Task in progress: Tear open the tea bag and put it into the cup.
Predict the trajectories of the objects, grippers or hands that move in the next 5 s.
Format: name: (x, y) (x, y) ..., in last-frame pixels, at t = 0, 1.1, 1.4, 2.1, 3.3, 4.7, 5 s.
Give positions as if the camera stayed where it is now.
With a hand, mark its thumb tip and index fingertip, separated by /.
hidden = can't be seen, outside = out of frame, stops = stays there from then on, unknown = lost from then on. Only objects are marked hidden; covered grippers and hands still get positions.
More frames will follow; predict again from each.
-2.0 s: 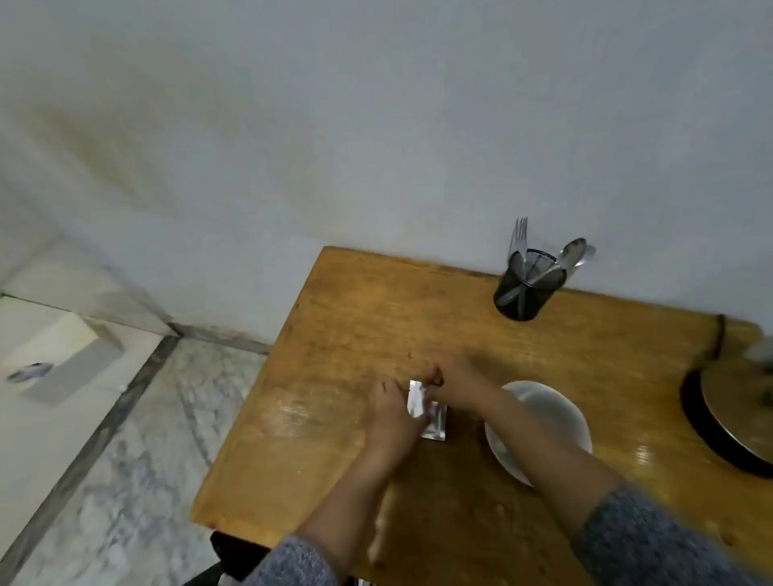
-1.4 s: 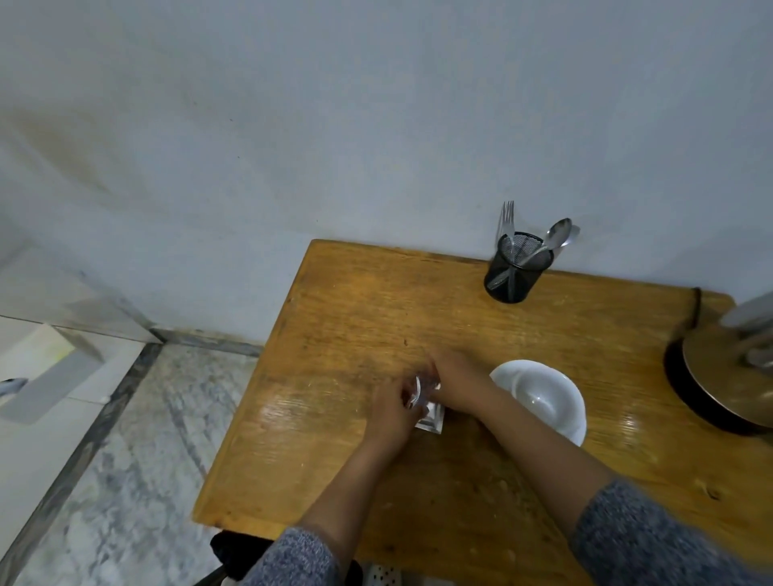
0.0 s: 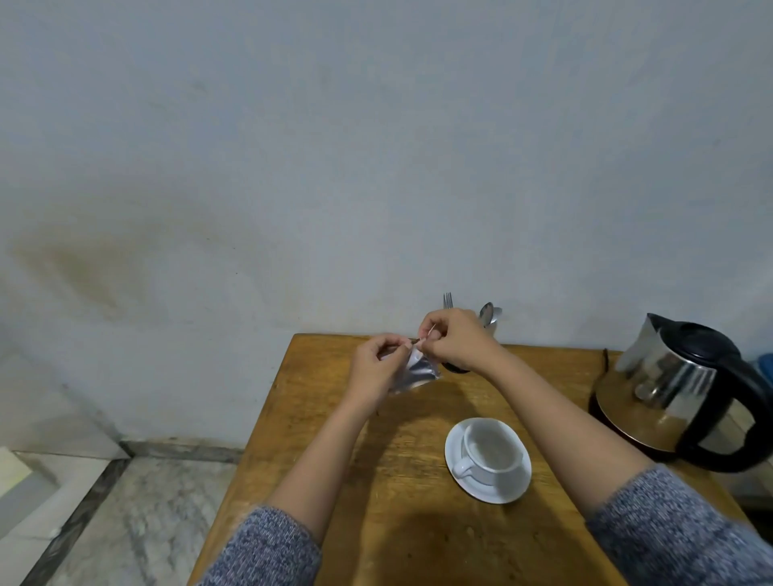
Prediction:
silver foil tea sachet: (414, 369) (345, 356) (306, 362) (319, 407) (505, 433) (483, 428) (480, 432)
narrow silver foil strip: hidden (361, 357) (360, 386) (358, 478) stops
left hand: (406, 346)/(410, 344) (337, 332)/(342, 359) (292, 340)/(300, 348) (308, 382)/(312, 383) (493, 423)/(503, 410) (477, 425)/(476, 423) (472, 428)/(471, 425)
right hand: (425, 343)/(422, 343) (371, 365)/(362, 366) (360, 369)/(358, 375) (365, 471)/(369, 455) (520, 422)/(516, 419) (500, 430)/(511, 433) (494, 428)/(504, 433)

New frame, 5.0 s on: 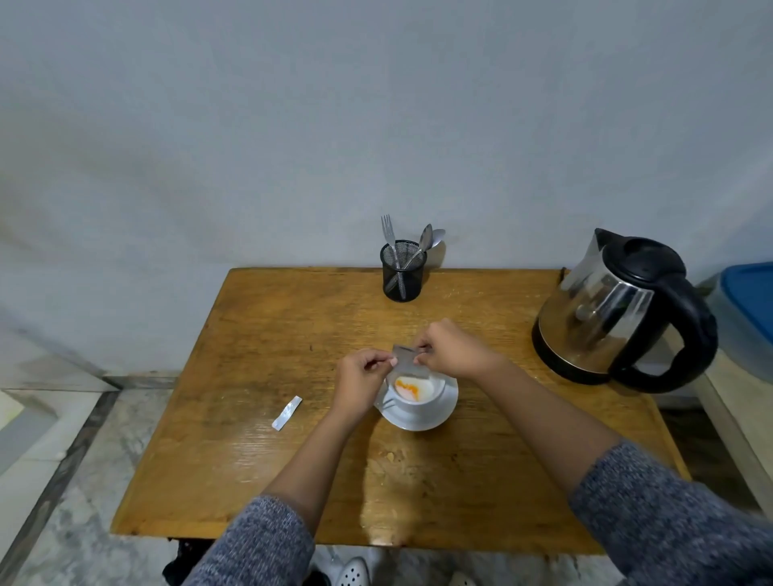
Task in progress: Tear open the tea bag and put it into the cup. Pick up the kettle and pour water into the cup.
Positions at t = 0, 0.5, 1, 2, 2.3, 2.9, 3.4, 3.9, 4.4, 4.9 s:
silver foil tea sachet: (409, 362) (407, 354) (317, 373) (303, 424) stops
steel electric kettle with black handle: (616, 311) (616, 311) (616, 311) (616, 311) (616, 311) (616, 311) (597, 308) (600, 281) (526, 329) (509, 380)
left hand: (393, 361)/(394, 358) (391, 357)/(394, 356) (301, 381)/(302, 375) (291, 438)/(296, 426) (333, 410)/(336, 404) (387, 392)/(393, 382) (388, 393)/(393, 387) (394, 393)/(398, 384) (385, 380)/(393, 377) (383, 380)/(391, 374)
right hand: (414, 361)/(424, 366) (414, 354)/(419, 353) (326, 369)/(333, 355) (317, 437)/(309, 403) (402, 328)/(399, 296) (737, 301)/(719, 293) (719, 325)/(694, 338) (740, 277)/(707, 299) (630, 277)/(619, 320) (550, 309)/(569, 355)

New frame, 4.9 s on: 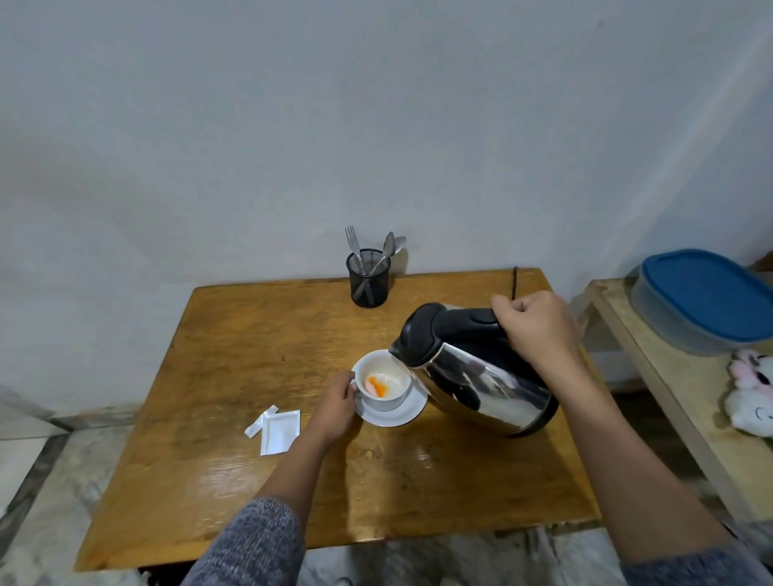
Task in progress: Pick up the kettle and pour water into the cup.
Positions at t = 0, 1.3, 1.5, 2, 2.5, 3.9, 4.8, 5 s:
steel electric kettle with black handle: (473, 370) (479, 374) (479, 375) (478, 376) (480, 375) (485, 376) stops
right hand: (500, 295)/(518, 333) (484, 294)/(509, 329) (484, 297)/(506, 331) (482, 297)/(505, 330) (484, 297)/(508, 330) stops

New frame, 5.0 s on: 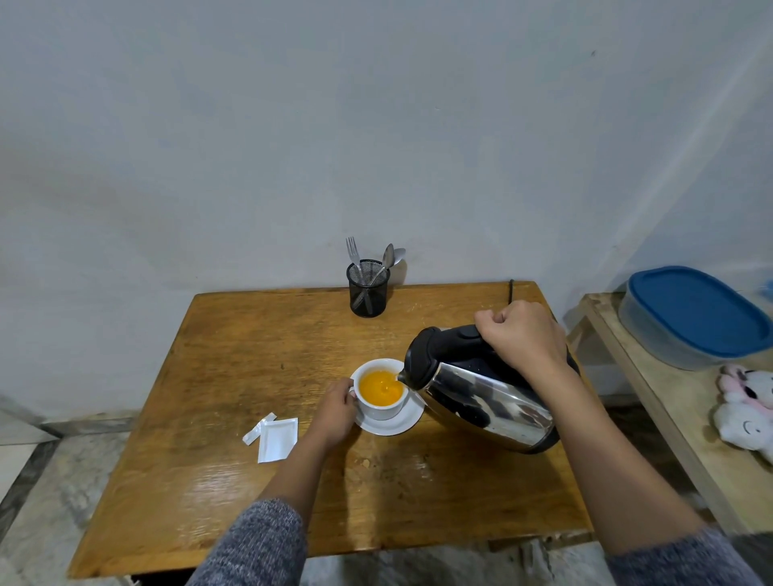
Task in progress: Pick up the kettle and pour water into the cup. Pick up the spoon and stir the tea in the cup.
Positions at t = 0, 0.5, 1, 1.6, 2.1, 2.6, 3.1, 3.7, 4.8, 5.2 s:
steel electric kettle with black handle: (482, 389) (481, 389) (480, 391) (478, 391) (476, 384) (509, 342) (547, 318) (544, 313) (554, 315) (554, 315)
right hand: (486, 310)/(506, 342) (487, 310)/(508, 343) (486, 312)/(506, 343) (488, 312)/(508, 344) (523, 309)/(530, 346) (604, 314)/(585, 336) (649, 310)/(630, 325) (632, 314)/(619, 324) (577, 280)/(571, 270) (396, 278)/(386, 279)

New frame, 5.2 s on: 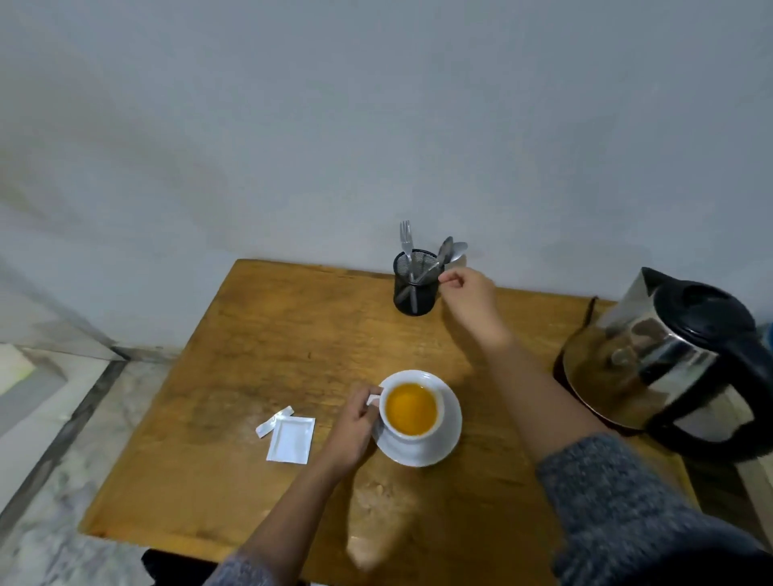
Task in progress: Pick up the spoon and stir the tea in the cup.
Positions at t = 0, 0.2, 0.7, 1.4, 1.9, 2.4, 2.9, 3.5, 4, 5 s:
steel spoon: (432, 266) (433, 265) (432, 258) (435, 252) (437, 242) (456, 373) (432, 386) (417, 394) (425, 387) (418, 391)
right hand: (448, 285)/(436, 283) (434, 273)/(425, 274) (415, 268)/(424, 266) (418, 264)/(420, 266) (415, 255)/(425, 255) (464, 387)/(471, 390) (443, 386)/(441, 391) (407, 388)/(406, 396) (432, 363)/(427, 372) (409, 382)/(401, 387)

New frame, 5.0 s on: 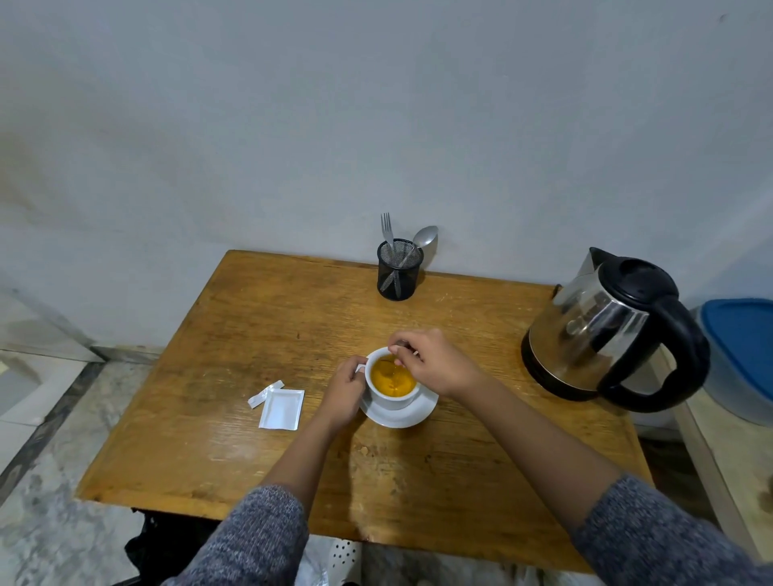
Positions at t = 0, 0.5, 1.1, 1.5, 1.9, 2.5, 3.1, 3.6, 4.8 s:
steel spoon: (401, 359) (397, 365) (411, 363) (401, 355) (408, 363) (403, 352) (409, 355) (460, 322) (456, 387)
left hand: (364, 368)/(376, 366) (365, 369)/(377, 366) (367, 368)/(376, 364) (366, 368)/(376, 366) (367, 366)/(376, 365) (366, 370)/(377, 368) (366, 366)/(377, 366) (365, 366)/(377, 365) (342, 381)/(344, 360)
right hand: (393, 345)/(386, 351) (394, 349)/(389, 358) (408, 346)/(403, 352) (401, 340)/(393, 341) (407, 348)/(401, 355) (402, 351)/(401, 356) (416, 354)/(413, 361) (499, 313)/(492, 315) (471, 414)/(473, 398)

